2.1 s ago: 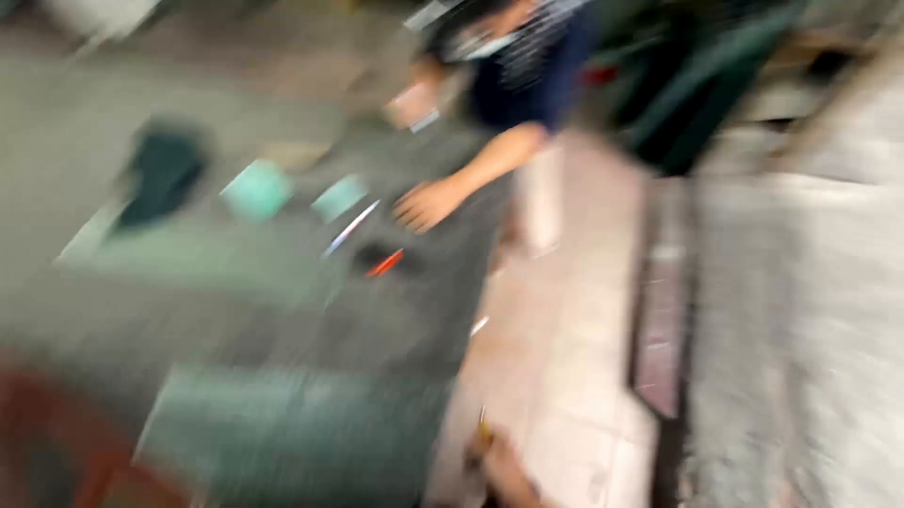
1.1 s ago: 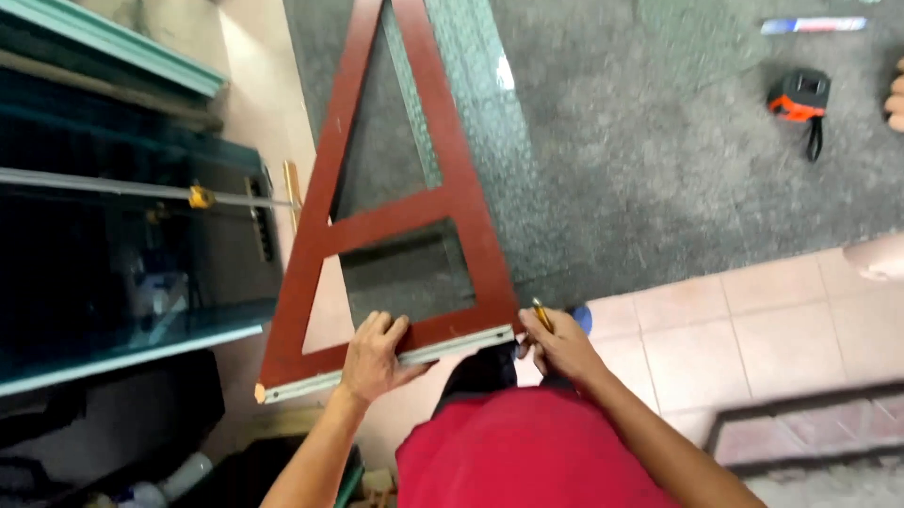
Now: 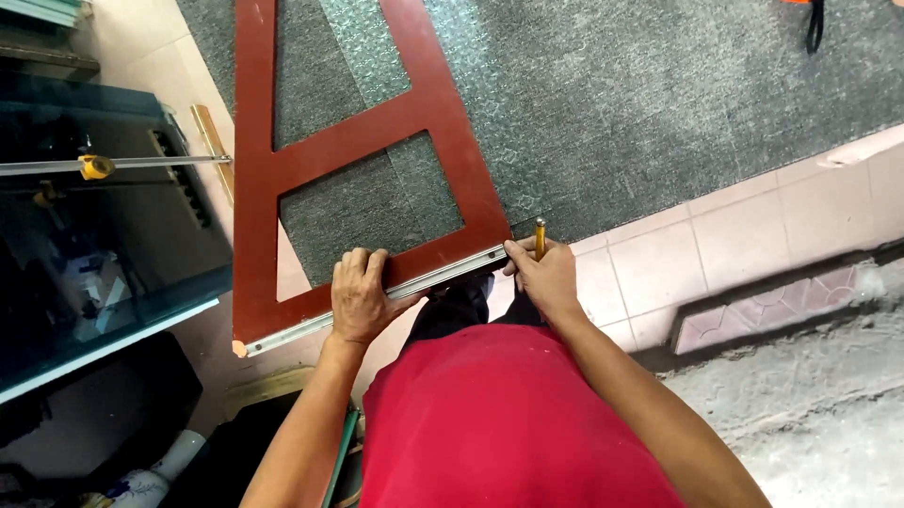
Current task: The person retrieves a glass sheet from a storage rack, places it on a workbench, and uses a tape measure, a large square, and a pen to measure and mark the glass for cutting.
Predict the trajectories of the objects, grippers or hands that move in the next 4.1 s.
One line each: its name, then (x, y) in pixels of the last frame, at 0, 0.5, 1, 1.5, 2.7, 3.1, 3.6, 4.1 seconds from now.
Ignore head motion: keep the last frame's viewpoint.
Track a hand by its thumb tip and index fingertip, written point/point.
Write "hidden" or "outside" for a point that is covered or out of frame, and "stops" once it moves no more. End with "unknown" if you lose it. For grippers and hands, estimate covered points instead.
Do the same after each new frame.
amber-handled glass cutter: (540, 244) (539, 239) (538, 242) (538, 240) (544, 240) (564, 229) (594, 78) outside
left hand: (423, 290)/(386, 259) (427, 297)/(391, 262) (424, 298)/(386, 263) (421, 295)/(384, 268) (426, 296)/(387, 260) (423, 168)/(369, 109) (438, 100)/(394, 2) (431, 106)/(398, 9)
right hand: (505, 243)/(508, 252) (509, 241)/(515, 259) (508, 247)/(512, 260) (509, 245)/(512, 259) (507, 241)/(514, 258) (538, 217)/(534, 245) (605, 29)/(552, 70) outside

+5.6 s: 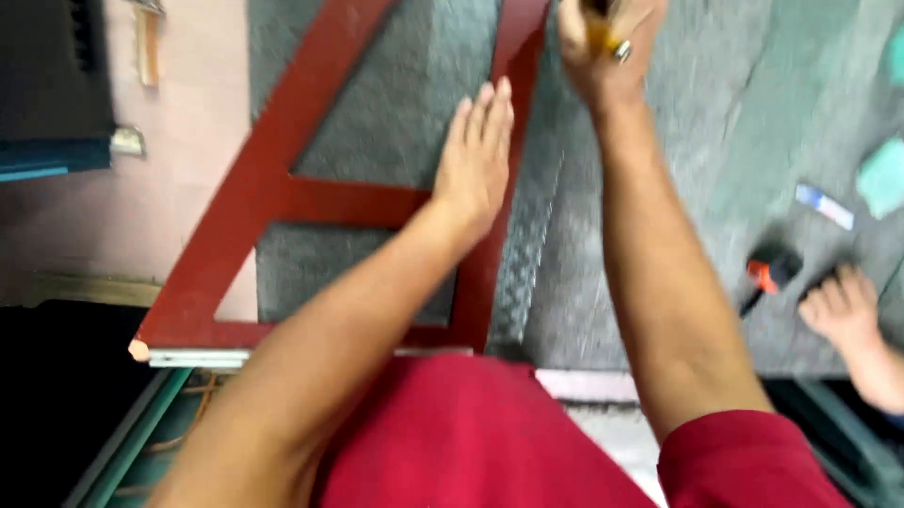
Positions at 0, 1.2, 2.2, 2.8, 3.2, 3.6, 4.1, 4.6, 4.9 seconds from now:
large red triangular square: (370, 203) (383, 201) (343, 207) (344, 206) (338, 209) (335, 212) (344, 205) (347, 207) (326, 210)
amber-handled glass cutter: (603, 31) (489, 373) (452, 373) (457, 369) (454, 375) (452, 374) (457, 369) stops
left hand: (500, 155)/(513, 105) (365, 242)/(351, 192) (326, 246)/(304, 205) (327, 243)/(303, 202) (325, 244)/(300, 199) (324, 250)/(299, 202) (328, 242)/(307, 200) (327, 240)/(306, 198) (417, 263)/(411, 160)
right hand: outside/(598, 12) (467, 370)/(481, 368) (436, 369)/(448, 365) (434, 364)/(445, 369) (429, 369)/(440, 379) (426, 368)/(438, 374) (431, 363)/(442, 365) (430, 364)/(443, 366) (430, 368)/(441, 381)

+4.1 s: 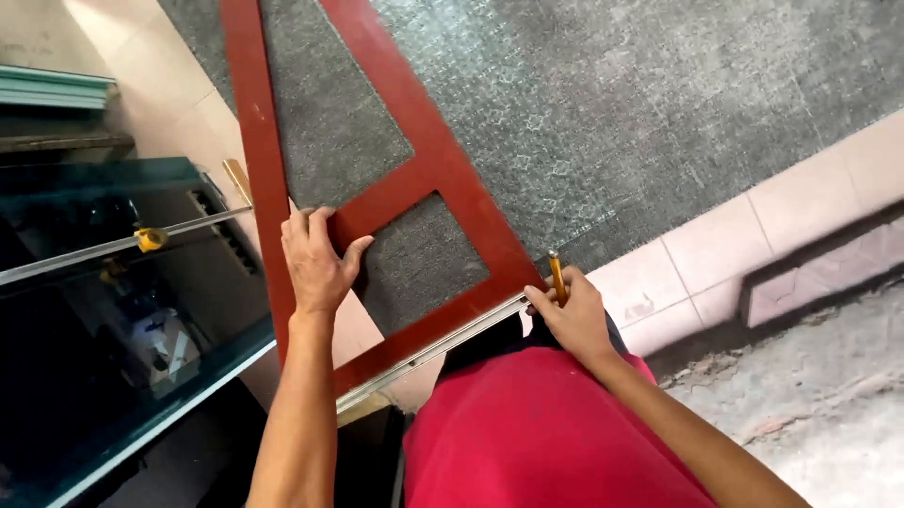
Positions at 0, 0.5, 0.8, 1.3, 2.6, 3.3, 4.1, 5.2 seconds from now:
large red triangular square: (371, 207) (375, 208) (361, 219) (361, 219) (361, 219) (361, 219) (361, 219) outside
amber-handled glass cutter: (559, 281) (559, 277) (557, 277) (517, 58) outside (553, 326) (587, 164) (655, 42)
wide patterned glass sheet: (473, 99) (473, 99) (473, 99) (473, 99) (473, 99) (473, 99) (473, 99) (414, 44)
left hand: (371, 238)/(332, 213) (371, 237)/(332, 213) (429, 198)/(359, 122) (443, 196)/(401, 91) (418, 173)/(393, 77) (437, 187)/(390, 66) (451, 362)/(434, 320) outside
right hand: (526, 289)/(546, 288) (526, 290)/(548, 289) (526, 291)/(548, 298) (473, 37)/(473, 73) outside (533, 296)/(551, 316) (587, 169)/(593, 155) (653, 48)/(640, 26)

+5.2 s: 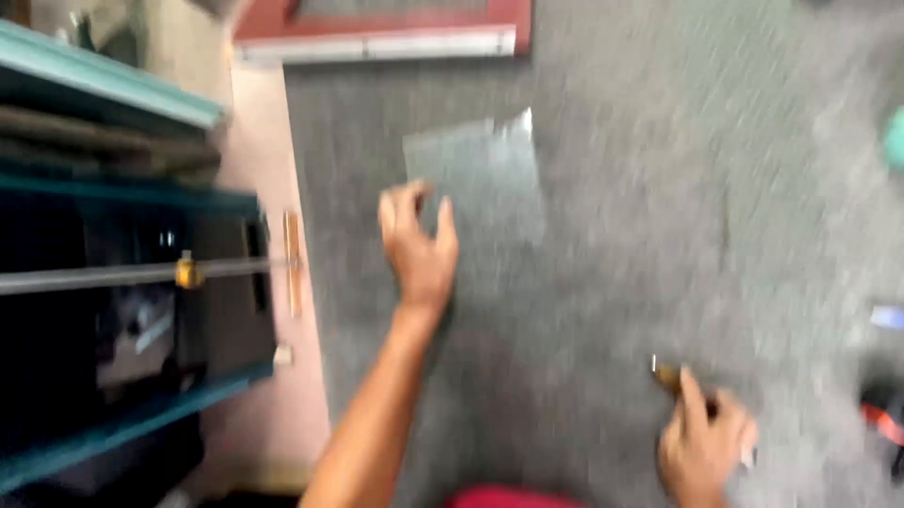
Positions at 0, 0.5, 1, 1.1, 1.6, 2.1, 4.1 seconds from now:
amber-handled glass cutter: (692, 398) (699, 428) stops
wide patterned glass sheet: (487, 282) (505, 312) (495, 405) (486, 432) (491, 444) (504, 474) (471, 315)
left hand: (446, 206)/(430, 191) (474, 495)/(458, 476) outside outside outside outside (458, 478)/(448, 471)
right hand: (689, 399)/(684, 378) (586, 504)/(602, 471) outside outside outside outside (601, 215)/(623, 226)

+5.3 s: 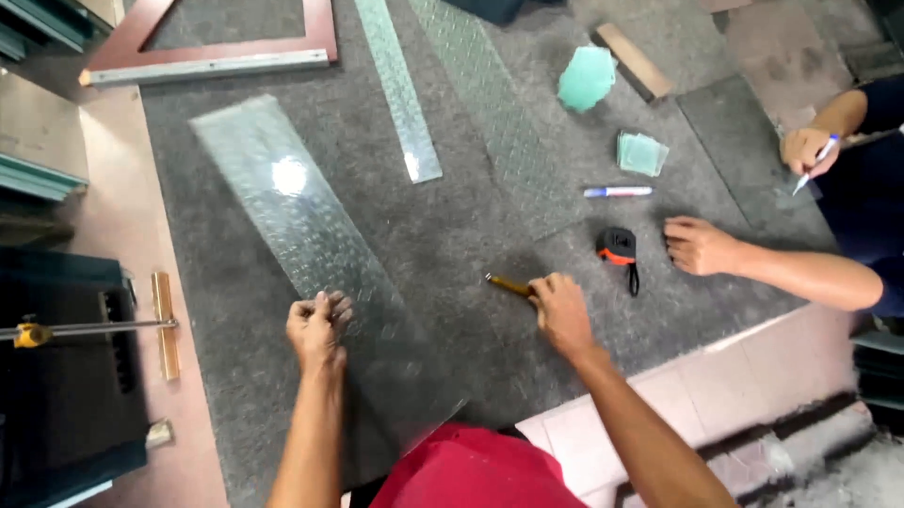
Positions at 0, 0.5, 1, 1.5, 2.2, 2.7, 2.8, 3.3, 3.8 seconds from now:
amber-handled glass cutter: (523, 291) (598, 378) (546, 499) (583, 333) (552, 285) (564, 289) stops
wide patterned glass sheet: (322, 261) (366, 299) (405, 333) (361, 359) (383, 362) (378, 309) (384, 283) (356, 302) (323, 324)
right hand: (530, 295)/(530, 289) (582, 388)/(590, 381) (542, 504)/(542, 500) (582, 341)/(587, 338) (557, 288)/(558, 291) (553, 316)/(571, 332) (542, 330)/(563, 348) (464, 413)/(480, 437) (422, 460)/(434, 478)

